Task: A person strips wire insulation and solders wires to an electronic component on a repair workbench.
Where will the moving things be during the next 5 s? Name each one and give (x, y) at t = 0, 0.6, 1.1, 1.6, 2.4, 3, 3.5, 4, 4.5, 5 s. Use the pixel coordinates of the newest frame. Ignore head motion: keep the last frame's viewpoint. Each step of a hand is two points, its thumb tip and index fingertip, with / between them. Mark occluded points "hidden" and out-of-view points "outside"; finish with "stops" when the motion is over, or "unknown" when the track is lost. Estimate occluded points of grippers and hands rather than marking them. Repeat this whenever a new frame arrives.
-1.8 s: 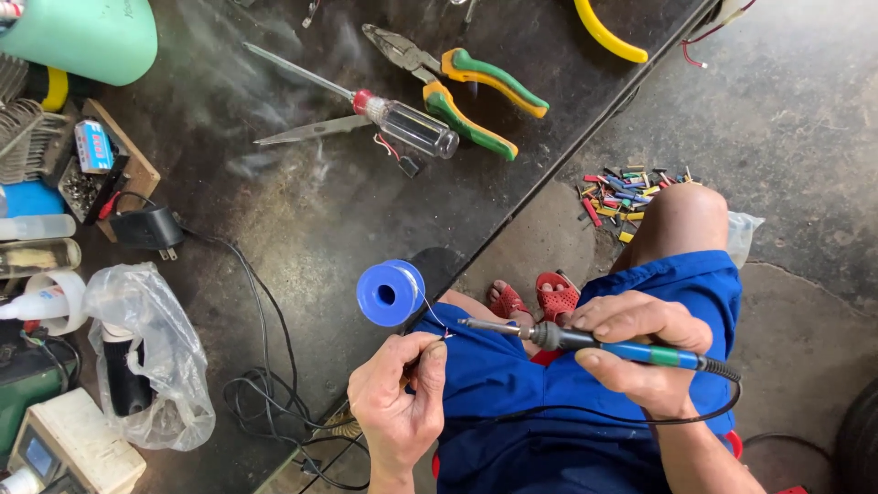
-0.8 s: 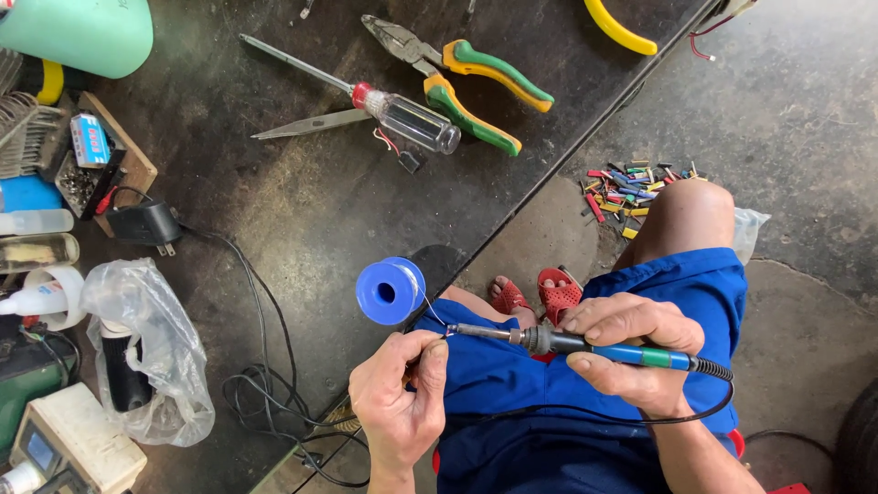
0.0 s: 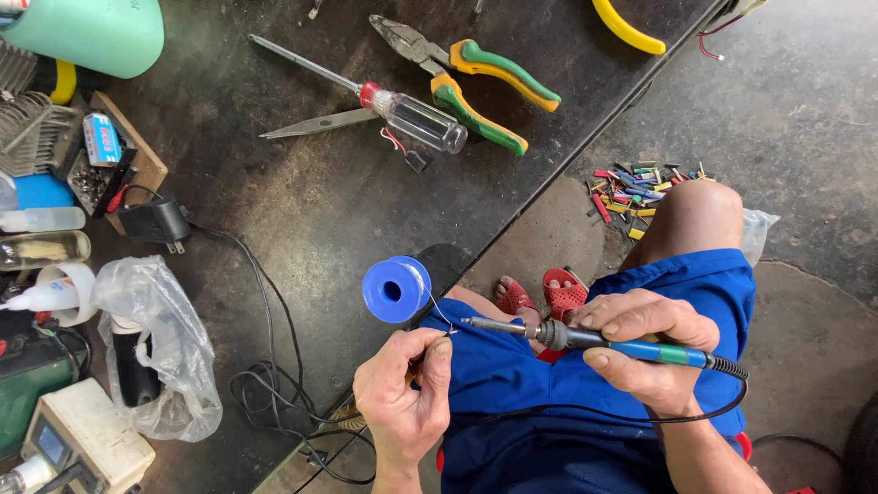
blue soldering iron: (587, 339) (621, 310) (548, 272) (369, 278) (379, 162) (377, 271) (382, 280) (310, 353) (331, 374) (339, 388)
blue solder wire spool: (397, 290) (397, 290) (397, 290) (383, 286) (334, 237) stops
black adapter cable with yellow tag: (414, 368) (315, 393) (327, 314) (322, 330) (287, 393) (287, 396) (277, 409) (257, 458) outside outside
small black component with red and white wires: (413, 159) (413, 159) (413, 159) (413, 159) (392, 144) (375, 264) (372, 302) (313, 389) (326, 429) (329, 439)
left hand: (443, 345)/(445, 347) (336, 365)/(340, 356) (332, 327)/(321, 321) (321, 339)/(315, 335) (307, 362)/(305, 353) (312, 366)/(308, 350) (304, 375)/(305, 374) (297, 424)/(279, 412) (304, 461)/(290, 458) (313, 448)/(303, 447)
right hand: (585, 356)/(608, 334) (663, 332)/(646, 312) (674, 377)/(553, 294) (353, 338)/(351, 330) (382, 182)/(374, 207) (371, 300)/(376, 315) (374, 313)/(385, 328) (302, 406)/(339, 391) (328, 447)/(369, 412) (326, 453)/(369, 433)

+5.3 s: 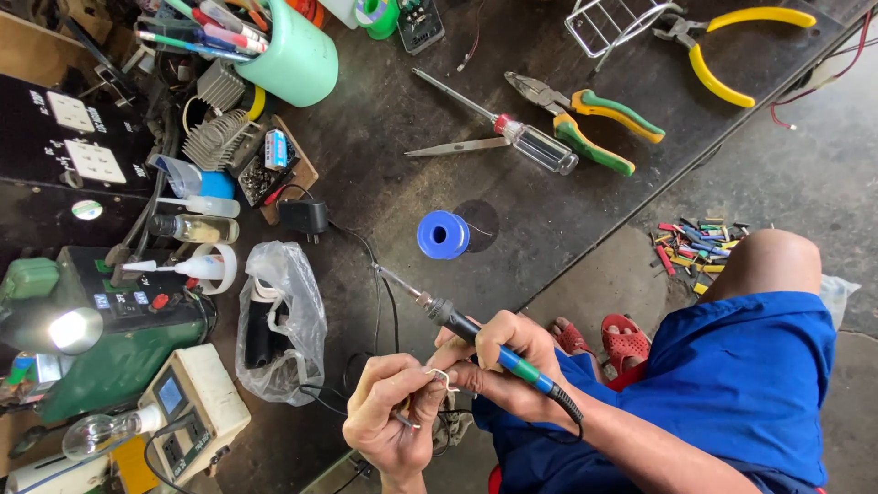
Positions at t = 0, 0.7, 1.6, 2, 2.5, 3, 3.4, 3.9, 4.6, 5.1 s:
blue soldering iron: (466, 331) (477, 324) (563, 264) (553, 262) (550, 255) (518, 255) (562, 252) (636, 326) (613, 349) (593, 341)
black adapter cable with yellow tag: (402, 416) (411, 411) (410, 357) (493, 310) (496, 303) (476, 306) (474, 307) (486, 295) (483, 316) (480, 318)
small black component with red and white wires: (446, 380) (433, 374) (516, 266) (511, 270) (512, 269) (504, 282) (510, 272) stops
left hand: (438, 379)/(433, 373) (437, 379)/(429, 373) (438, 336)/(434, 308) (491, 317)/(490, 305) (497, 310)/(491, 304) (474, 312)/(467, 309) (471, 317)/(471, 312) (491, 292)/(485, 291) stops
right hand: (457, 376)/(495, 366) (458, 379)/(493, 364) (544, 294)/(552, 299) (535, 271)/(548, 291) (527, 270)/(545, 284) (506, 266)/(517, 280) (537, 274)/(559, 289) (713, 379)/(649, 341) (623, 369)/(625, 354) (594, 359)/(606, 345)

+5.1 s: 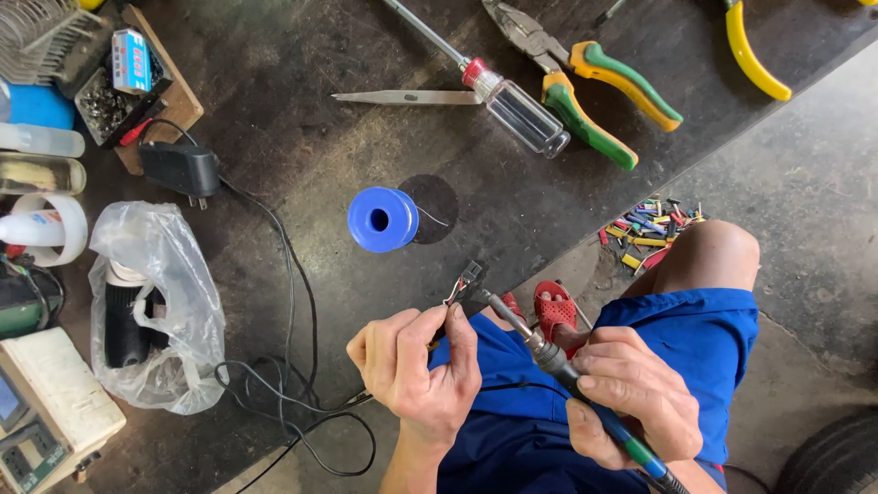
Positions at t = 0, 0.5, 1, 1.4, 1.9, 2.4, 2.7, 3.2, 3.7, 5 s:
blue soldering iron: (569, 377) (569, 376) (589, 378) (629, 374) (617, 366) (627, 372) (628, 371) (615, 369) (547, 312) (601, 386)
blue solder wire spool: (383, 220) (383, 220) (383, 220) (383, 220) (383, 220) (355, 292) (351, 300) (351, 300) (351, 300) (490, 463)
black adapter cable with yellow tag: (434, 342) (432, 342) (429, 348) (379, 363) (336, 279) (320, 305) (297, 331) (290, 277) (302, 294) (302, 294)
left hand: (452, 306)/(444, 313) (451, 306)/(445, 313) (451, 309)/(444, 320) (408, 344)/(407, 344) (402, 270)/(338, 210) (384, 304)/(353, 255) (344, 319)/(279, 261) (296, 262)/(272, 220) (444, 308)/(434, 296) (522, 451)/(506, 413)
right hand: (570, 401)/(584, 383) (570, 398)/(584, 381) (596, 398)/(612, 382) (687, 472)/(621, 408) (594, 416)/(593, 394) (612, 417)/(610, 396) (600, 411)/(612, 398) (589, 409)/(596, 397) (525, 332)/(522, 343) (583, 431)/(558, 400)

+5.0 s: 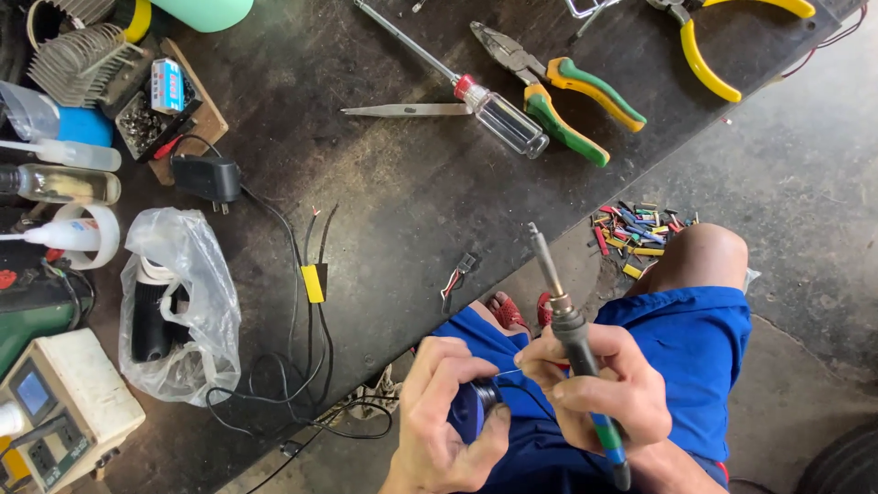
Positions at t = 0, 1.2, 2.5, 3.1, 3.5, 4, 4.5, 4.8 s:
blue soldering iron: (580, 355) (568, 354) (542, 345) stops
blue solder wire spool: (475, 409) (433, 330) (422, 329) stops
left hand: (506, 406)/(493, 377) (452, 294)/(447, 303) stops
right hand: (564, 395)/(543, 371) (551, 353)/(580, 345) (526, 350)/(542, 347) (521, 359)/(533, 353) (524, 358)/(533, 349) (528, 358)/(538, 349) (527, 354)/(532, 348) (531, 349)/(533, 348)

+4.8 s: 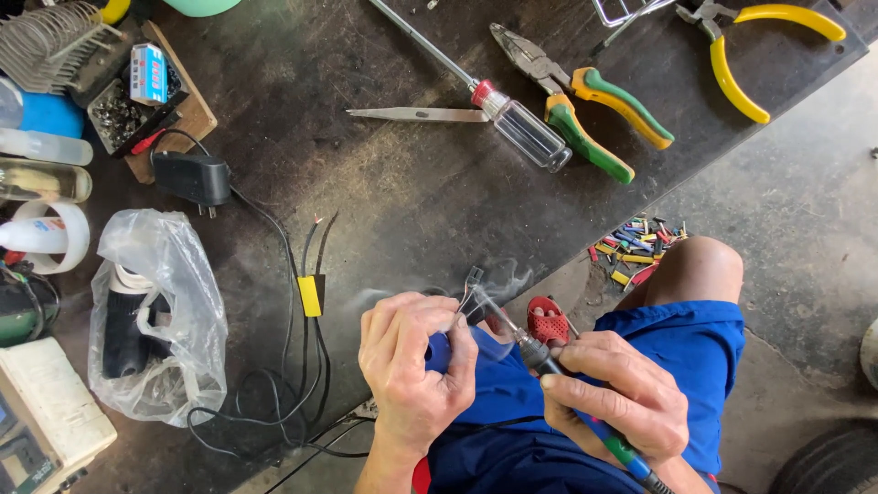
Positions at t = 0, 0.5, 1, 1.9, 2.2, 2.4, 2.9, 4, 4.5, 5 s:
blue soldering iron: (551, 372) (551, 371) (551, 369) (556, 371) (554, 371) (553, 370) (611, 375) (634, 381) (630, 384) (603, 394)
blue solder wire spool: (438, 353) (437, 352) (438, 350) (436, 351) (438, 351) (438, 351) (383, 330) (385, 249) stops
black adapter cable with yellow tag: (310, 296) (310, 296) (310, 296) (310, 296) (310, 296) (310, 296) (310, 296) (302, 256) (348, 383) (428, 364)
left hand: (457, 315)/(453, 323) (456, 312)/(451, 321) (454, 310)/(453, 320) (456, 309)/(455, 316) (460, 308)/(456, 317) (460, 308)/(456, 317) (408, 296)/(414, 300) (311, 245)/(282, 220) (383, 358)/(386, 355) (454, 319)/(449, 316)
right hand: (545, 378)/(547, 378) (539, 381)/(546, 376) (542, 380)/(549, 377) (545, 385)/(553, 378) (546, 379)/(550, 376) (542, 382)/(550, 374) (592, 382)/(617, 378) (615, 393)/(642, 377) (615, 393)/(643, 380) (584, 402)/(611, 399)

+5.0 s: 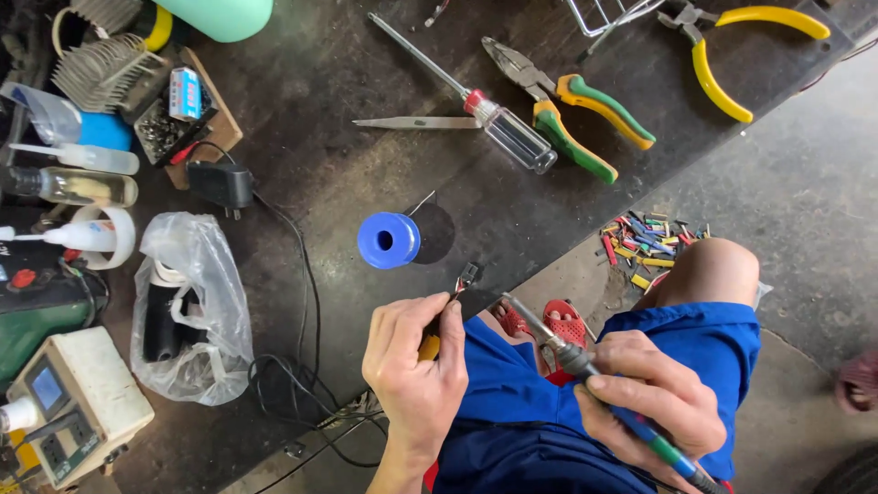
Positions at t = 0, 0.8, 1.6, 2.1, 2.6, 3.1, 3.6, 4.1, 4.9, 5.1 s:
blue soldering iron: (591, 376) (557, 362) (548, 358) (545, 356) (539, 354) (538, 353) (535, 284) (495, 263) (500, 259) (501, 258)
black adapter cable with yellow tag: (429, 347) (444, 343) (443, 342) (446, 341) (448, 340) (449, 340) (447, 340) (427, 344) (448, 325) (449, 324)
right hand: (574, 384)/(598, 380) (543, 378)/(555, 371) (536, 371)/(544, 366) (531, 376)/(540, 368) (527, 377)/(535, 363) (529, 381)/(532, 363) (520, 322)/(511, 303) (482, 294)/(478, 282) (486, 271)/(479, 276) (480, 278)/(481, 275)

